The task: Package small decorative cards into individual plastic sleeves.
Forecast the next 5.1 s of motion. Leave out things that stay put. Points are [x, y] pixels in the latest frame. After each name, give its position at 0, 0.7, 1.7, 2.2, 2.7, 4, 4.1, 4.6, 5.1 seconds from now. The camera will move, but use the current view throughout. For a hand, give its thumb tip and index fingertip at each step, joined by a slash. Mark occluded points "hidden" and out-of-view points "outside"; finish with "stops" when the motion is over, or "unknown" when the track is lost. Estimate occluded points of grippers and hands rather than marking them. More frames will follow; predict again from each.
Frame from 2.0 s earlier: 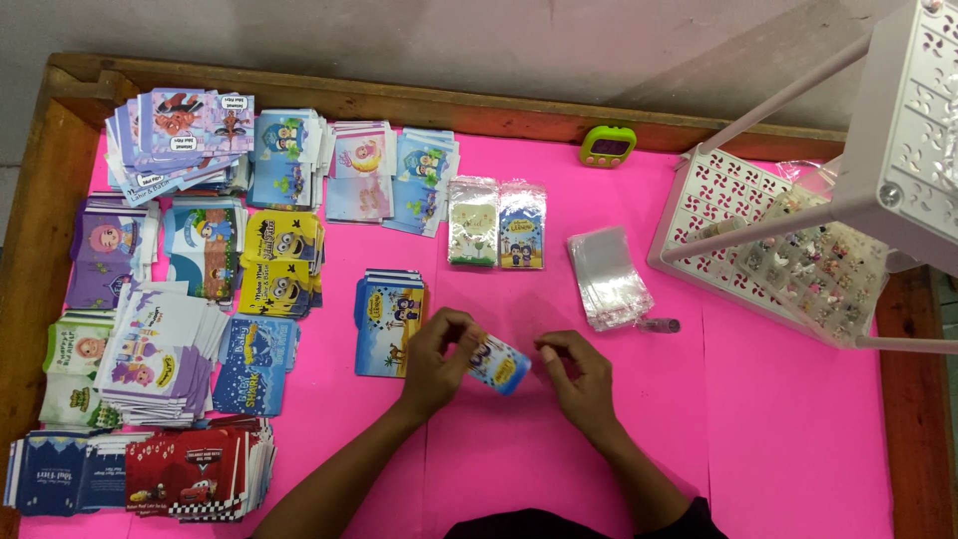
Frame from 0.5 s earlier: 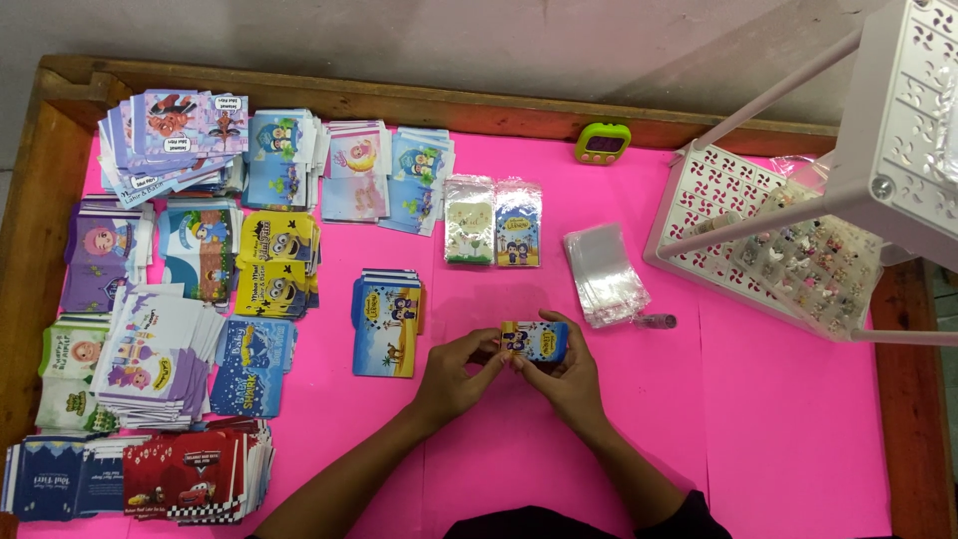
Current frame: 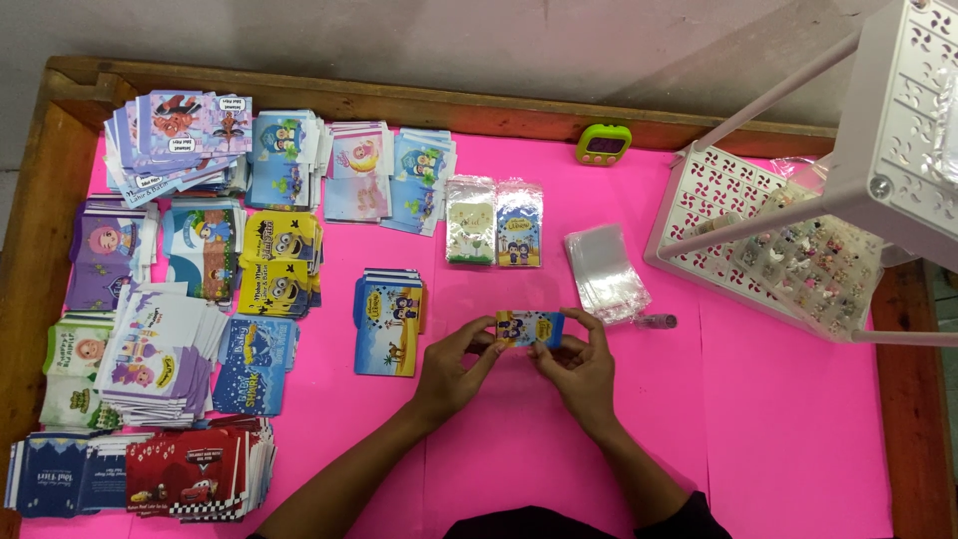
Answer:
folded blue and yellow cartoon card: [528, 329] [534, 369] [527, 386] [527, 388] [524, 384] [524, 340] stops
clear plastic sleeve: [603, 273] [603, 273] [603, 273] [603, 273] [603, 273] [608, 275] [607, 275] [533, 319] [500, 328]
left hand: [500, 341]/[497, 320] [512, 363]/[508, 351] [515, 366]/[524, 361] [516, 365]/[524, 362] [514, 356]/[515, 357] [521, 366]/[520, 345] [520, 375]/[524, 345] [516, 365]/[507, 318] [487, 340]/[485, 312]
right hand: [537, 350]/[564, 310] [532, 357]/[530, 352] [525, 365]/[527, 376] [524, 363]/[525, 375] [523, 366]/[521, 368] [584, 319]/[601, 293] [587, 321]/[601, 291] [536, 366]/[544, 326] [523, 359]/[546, 328]

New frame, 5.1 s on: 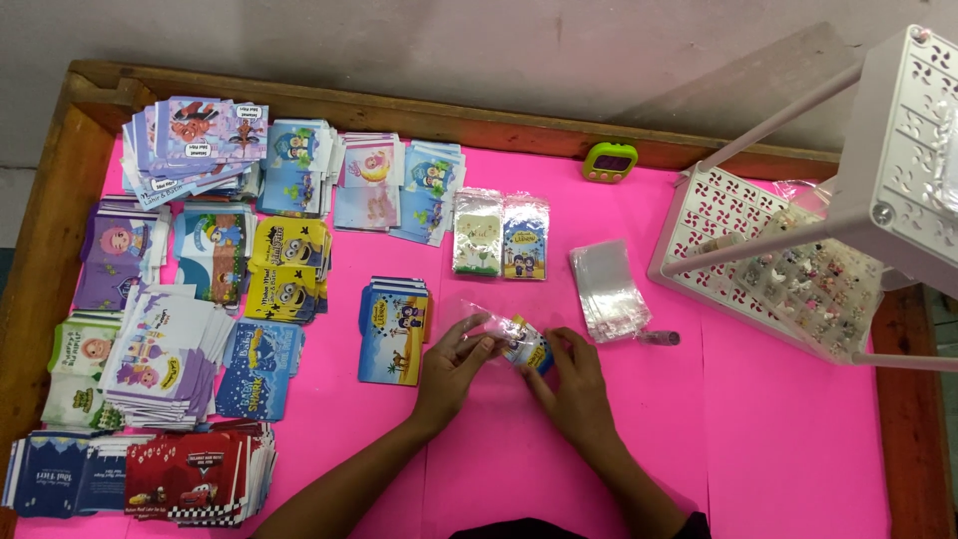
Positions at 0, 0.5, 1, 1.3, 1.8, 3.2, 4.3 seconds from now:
clear plastic sleeve: [501, 332] [492, 332] [496, 334] [500, 330] [502, 333] [523, 348] [526, 351]
left hand: [488, 343]/[486, 316] [481, 339]/[481, 313] [483, 338]/[484, 312] [490, 344]/[490, 317] [488, 344]/[486, 314] [499, 358]/[493, 347] [490, 354]/[490, 325]
right hand: [523, 365]/[546, 334] [555, 353]/[564, 342] [537, 365]/[544, 353] [535, 364]/[537, 348] [535, 368]/[537, 347] [534, 372]/[541, 373] [534, 372]/[540, 360]

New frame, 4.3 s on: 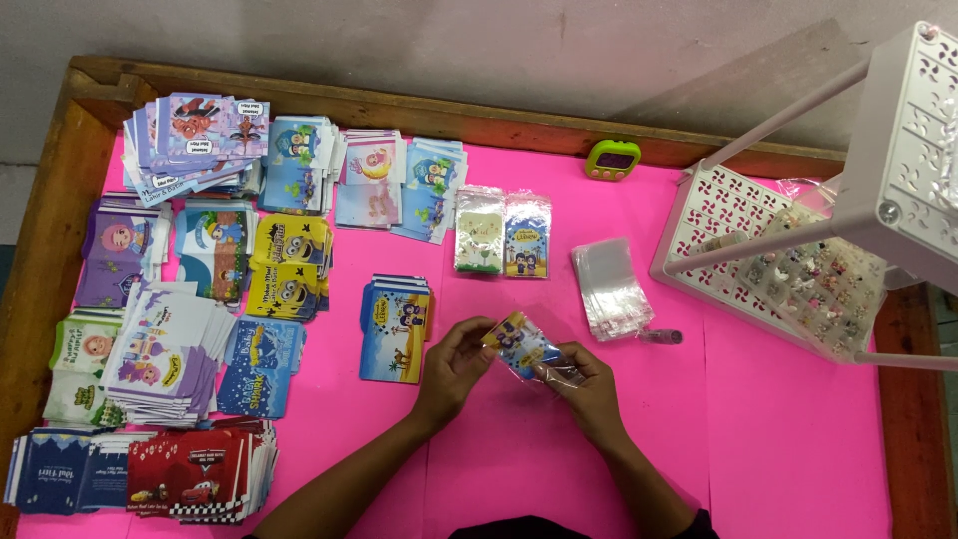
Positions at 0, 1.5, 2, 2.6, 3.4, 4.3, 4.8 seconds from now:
folded blue and yellow cartoon card: [521, 346] [530, 352] [529, 373] [532, 352] [534, 348] [531, 349] [531, 358]
left hand: [494, 353]/[494, 324] [508, 358]/[509, 351] [507, 362]/[508, 359] [506, 355]/[508, 339] [515, 373]/[511, 332] [508, 359]/[508, 335] [503, 353]/[508, 345]
right hand: [537, 371]/[543, 359] [538, 365]/[539, 373] [562, 357]/[563, 348] [561, 350]/[565, 336] [566, 349]/[570, 337] [561, 354]/[567, 338] [553, 361]/[558, 350]

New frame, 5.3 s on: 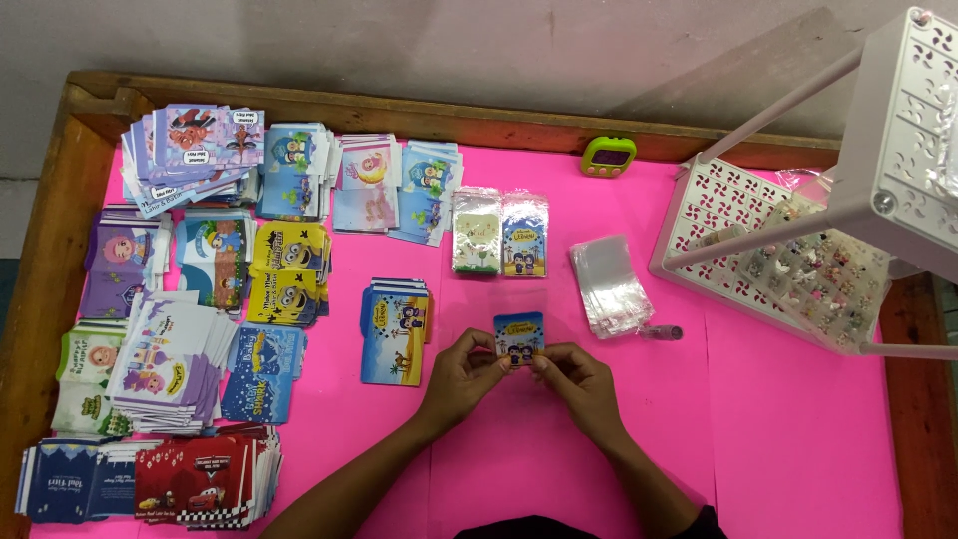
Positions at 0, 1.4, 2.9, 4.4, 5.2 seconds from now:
folded blue and yellow cartoon card: [519, 340] [539, 373] [524, 239] [512, 248] [512, 248]
clear plastic sleeve: [519, 332] [539, 368] [524, 231] [514, 239] [514, 239]
left hand: [510, 360]/[502, 353] [523, 376]/[514, 378] [504, 334]/[504, 325] [449, 319]/[443, 308] [403, 310]/[393, 278]
right hand: [539, 362]/[536, 357] [530, 368]/[529, 368] [539, 265]/[554, 257] [507, 368]/[508, 352] [505, 370]/[505, 356]

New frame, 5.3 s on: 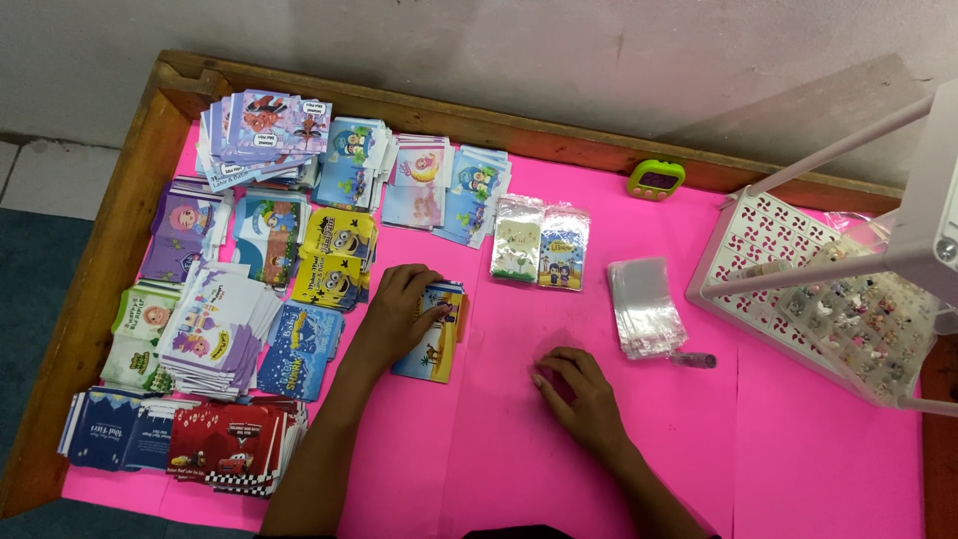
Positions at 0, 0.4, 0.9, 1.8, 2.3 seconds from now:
unfolded blue cartoon card with white back: [428, 334] [428, 336] [487, 331] [530, 346] [531, 355]
small purple glue stick: [695, 359] [695, 359] [695, 359] [702, 357] [591, 390]
left hand: [446, 307]/[440, 276] [440, 295]/[435, 281] [482, 343]/[481, 338] [547, 425]/[559, 382] [543, 394]/[554, 370]
right hand: [539, 378]/[540, 364] [538, 379]/[538, 365] [553, 372]/[554, 358] [693, 352]/[734, 365] [574, 389]/[582, 369]

